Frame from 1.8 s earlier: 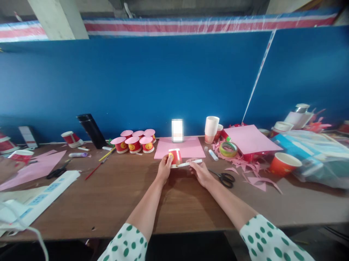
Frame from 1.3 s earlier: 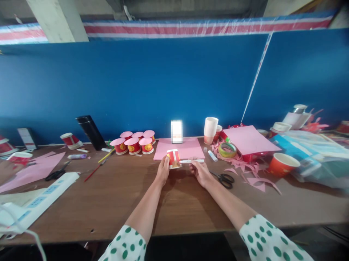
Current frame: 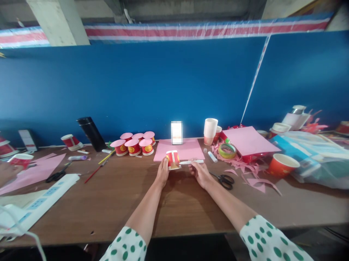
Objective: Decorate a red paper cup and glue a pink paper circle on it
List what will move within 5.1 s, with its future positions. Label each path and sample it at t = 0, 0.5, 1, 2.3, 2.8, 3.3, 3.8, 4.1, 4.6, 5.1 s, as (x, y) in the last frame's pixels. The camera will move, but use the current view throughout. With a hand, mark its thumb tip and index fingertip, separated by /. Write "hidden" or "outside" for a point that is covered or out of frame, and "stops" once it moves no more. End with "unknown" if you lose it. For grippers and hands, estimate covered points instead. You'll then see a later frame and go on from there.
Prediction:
right hand: (191, 161)/(190, 162) (190, 162)/(189, 163) (190, 162)/(189, 163) (192, 160)/(192, 163) (192, 160)/(192, 163) (194, 159)/(191, 159) (194, 161)/(190, 156) (192, 162)/(189, 157) (189, 165)/(186, 161) (186, 168)/(183, 160)

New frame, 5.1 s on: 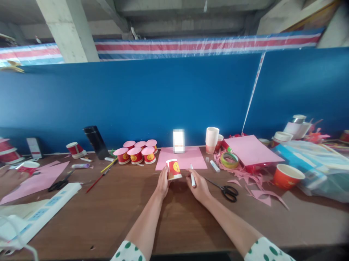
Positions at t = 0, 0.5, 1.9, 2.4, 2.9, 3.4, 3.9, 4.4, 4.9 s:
right hand: (188, 178)/(185, 170) (188, 179)/(184, 171) (187, 181)/(183, 174) (187, 181)/(183, 175) (187, 181)/(183, 174) (192, 176)/(189, 171) (191, 177)/(189, 179) (190, 177)/(189, 180) (193, 172)/(193, 174)

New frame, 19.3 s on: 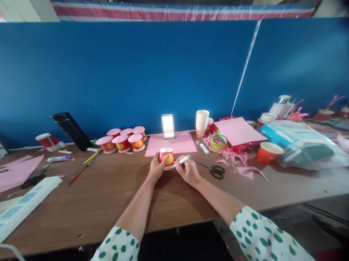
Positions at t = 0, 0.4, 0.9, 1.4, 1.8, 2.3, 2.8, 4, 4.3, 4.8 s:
white marker pen: (182, 161) (183, 161) (182, 161) (189, 155) (181, 162) (180, 162) (180, 163) (180, 162) (180, 163) (182, 159)
right hand: (177, 162)/(177, 164) (179, 161)/(178, 164) (178, 162)/(177, 164) (185, 153)/(184, 156) (178, 162)/(174, 158) (178, 164)/(173, 159) (178, 164)/(173, 158) (177, 161)/(173, 157) (175, 160)/(174, 158) (177, 157)/(175, 154)

